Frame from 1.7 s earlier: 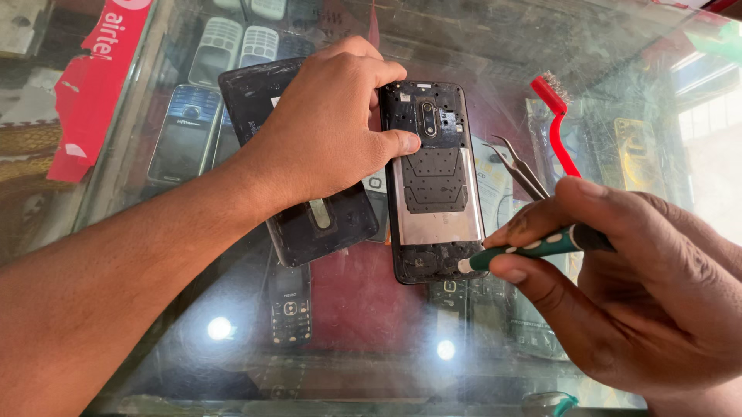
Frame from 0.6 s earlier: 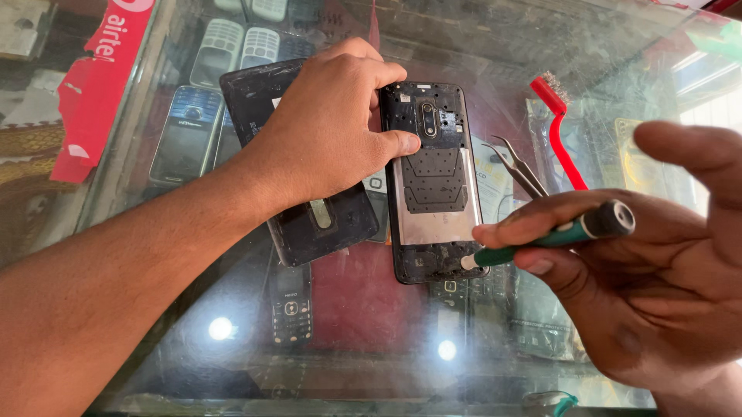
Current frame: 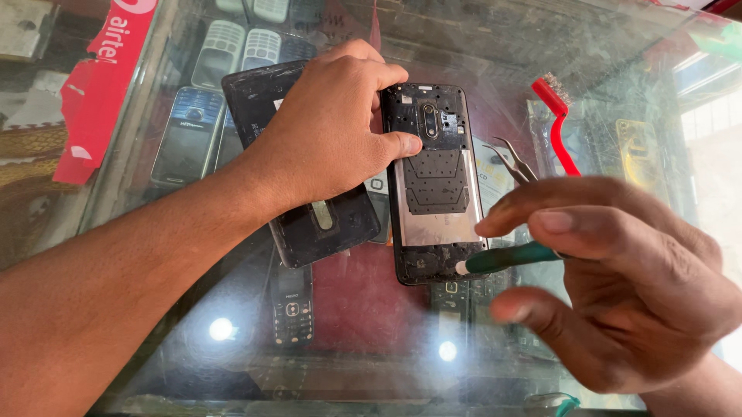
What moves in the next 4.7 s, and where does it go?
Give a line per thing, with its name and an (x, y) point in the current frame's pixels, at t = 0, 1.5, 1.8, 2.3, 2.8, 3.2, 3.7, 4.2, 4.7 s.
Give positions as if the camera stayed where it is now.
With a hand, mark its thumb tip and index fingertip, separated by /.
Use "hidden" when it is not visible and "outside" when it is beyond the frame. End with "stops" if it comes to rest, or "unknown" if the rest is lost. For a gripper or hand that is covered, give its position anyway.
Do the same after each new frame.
green precision screwdriver: (522, 255) (524, 235) (527, 227) (527, 219) (523, 212) (524, 230) (525, 232) (529, 238) (534, 232)
right hand: (521, 255)/(572, 173) (513, 267)/(559, 167) (526, 247)/(572, 153) (509, 225)/(556, 138) (507, 228)/(570, 136) (500, 246)/(593, 131) (530, 246)/(577, 153) (515, 252)/(586, 153) (535, 246)/(647, 139)

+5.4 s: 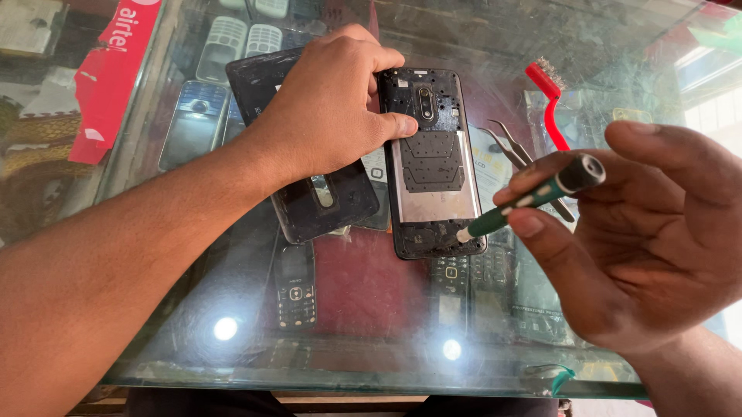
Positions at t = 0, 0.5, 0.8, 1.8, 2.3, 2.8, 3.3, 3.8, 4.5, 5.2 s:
green precision screwdriver: (525, 202) (536, 211) (533, 206) (519, 212) (509, 204) (516, 216) (519, 212) (508, 215) (528, 212) (531, 220)
right hand: (528, 217)/(594, 126) (523, 227)/(587, 121) (531, 223)/(620, 119) (527, 233)/(597, 156) (497, 226)/(601, 151) (518, 245)/(608, 163) (504, 247)/(597, 151) (510, 228)/(579, 151) (538, 220)/(618, 155) (522, 226)/(588, 149)

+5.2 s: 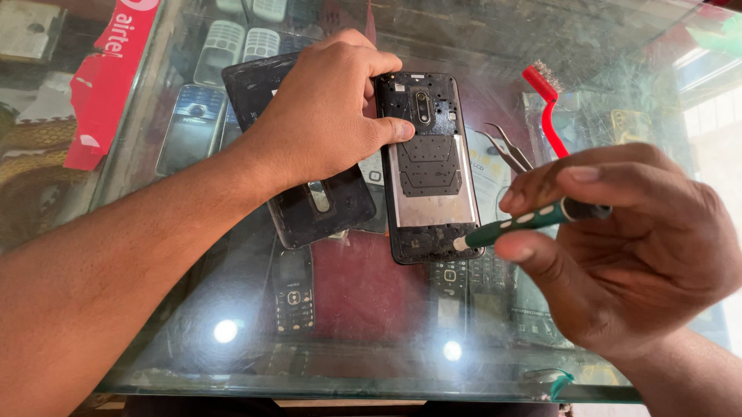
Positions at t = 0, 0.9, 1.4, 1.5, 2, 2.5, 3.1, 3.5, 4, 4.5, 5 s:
black smartphone with its back removed: (429, 168) (428, 151) (478, 256) (465, 246) (500, 168) (576, 48) (538, 57) (481, 110) (471, 131) (471, 112) (461, 108)
green precision screwdriver: (524, 221) (548, 159) (504, 172) (497, 171) (514, 145) (545, 171) (547, 170) (528, 206) (521, 220) (509, 211) (513, 203)
left hand: (410, 135)/(397, 72) (414, 105)/(419, 32) (366, 9)/(394, 39) (371, 23)/(407, 14) (382, 104)/(426, 69) (420, 171)/(427, 160) (449, 228)/(440, 207) (313, 139)/(308, 142) (336, 106)/(346, 71) (425, 158)/(448, 124) (419, 146)/(443, 113)
right hand: (515, 227)/(579, 150) (492, 168)/(507, 113) (470, 223)/(463, 191) (463, 224)/(456, 188) (462, 187)/(489, 159) (525, 119)/(525, 114) (524, 120)/(515, 113) (499, 164)/(482, 157) (493, 183)/(472, 170) (493, 185)/(467, 163) (502, 172)/(472, 172)

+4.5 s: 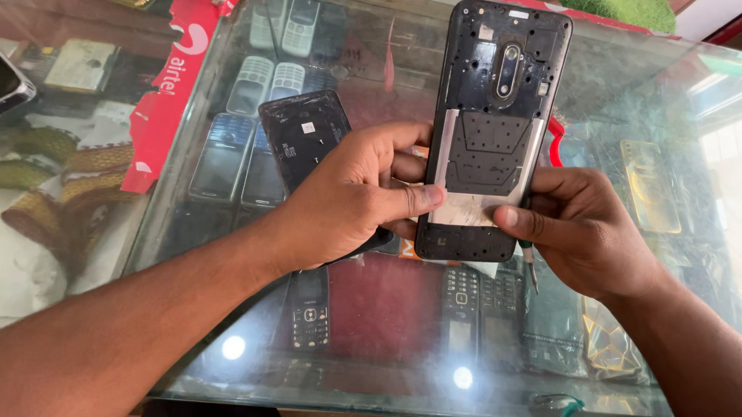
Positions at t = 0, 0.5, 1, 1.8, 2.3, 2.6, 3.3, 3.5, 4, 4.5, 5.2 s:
black smartphone with its back removed: (489, 139) (479, 135) (473, 140) (470, 142) (482, 166) (478, 170) (476, 178) (472, 182) (470, 186) (471, 194) (482, 212)
green precision screwdriver: (525, 241) (530, 234) (531, 236) (531, 222) (539, 218) (534, 219) (533, 218) (535, 217) (544, 193) outside (696, 176)
left hand: (440, 189)/(465, 151) (434, 176)/(460, 140) (432, 176)/(454, 144) (431, 181)/(446, 144) (432, 174)/(463, 146) (430, 164)/(462, 133) (434, 175)/(462, 146) (436, 179)/(465, 133) (438, 180)/(464, 136) (437, 188)/(463, 144) (450, 212)/(468, 147)
right hand: (509, 214)/(482, 188) (519, 201)/(487, 198) (517, 205)/(488, 205) (530, 179)/(483, 189) (533, 182)/(503, 175) (533, 179)/(499, 183) (533, 179)/(496, 171) (524, 186)/(489, 189) (530, 188)/(500, 185) outside (705, 179)/(729, 173)

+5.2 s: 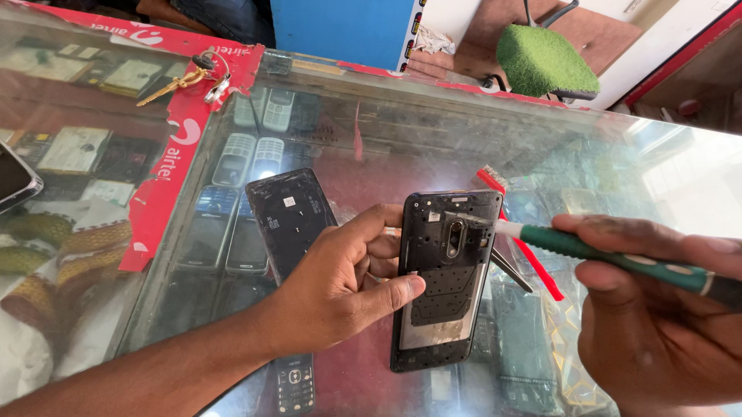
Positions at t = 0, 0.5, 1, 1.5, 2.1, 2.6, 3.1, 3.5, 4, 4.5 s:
black smartphone with its back removed: (444, 283) (449, 283) (452, 286) (453, 288) (435, 271) (439, 267) (442, 268) stops
green precision screwdriver: (597, 251) (597, 250) (606, 251) (607, 245) (547, 207) (552, 235) (559, 233) (567, 237) (574, 244) (651, 229)
left hand: (418, 283)/(428, 227) (423, 288)/(434, 226) (427, 296)/(438, 214) (425, 295)/(436, 217) (412, 264)/(420, 200) (415, 264)/(422, 195) (417, 266)/(423, 198) (418, 272)/(425, 205) stops
right hand: (602, 255)/(620, 248) (594, 247)/(610, 246) (621, 269)/(657, 260) (617, 264)/(660, 249) (569, 219)/(672, 170) (588, 253)/(668, 209) (590, 260)/(673, 212) (607, 260)/(660, 239) (624, 269)/(677, 250) (710, 261)/(738, 232)

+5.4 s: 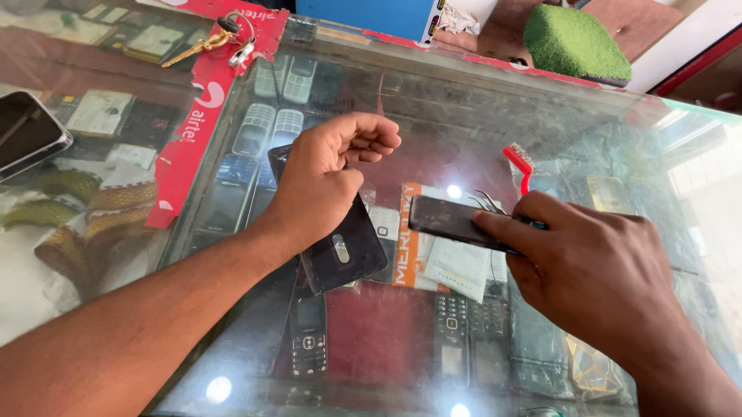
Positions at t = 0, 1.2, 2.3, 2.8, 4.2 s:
black smartphone with its back removed: (481, 228) (471, 225) (462, 245) (460, 257) (465, 216)
green precision screwdriver: (536, 224) (513, 220) (574, 176) (638, 209) (490, 254)
left hand: (358, 168)/(395, 129) (365, 183)/(403, 156) (423, 210)/(440, 161) (422, 210)/(440, 168) (366, 190)/(405, 161)
right hand: (520, 245)/(489, 218) (525, 234)/(480, 206) (575, 180)/(574, 126) (664, 179)/(643, 192) (503, 236)/(480, 217)

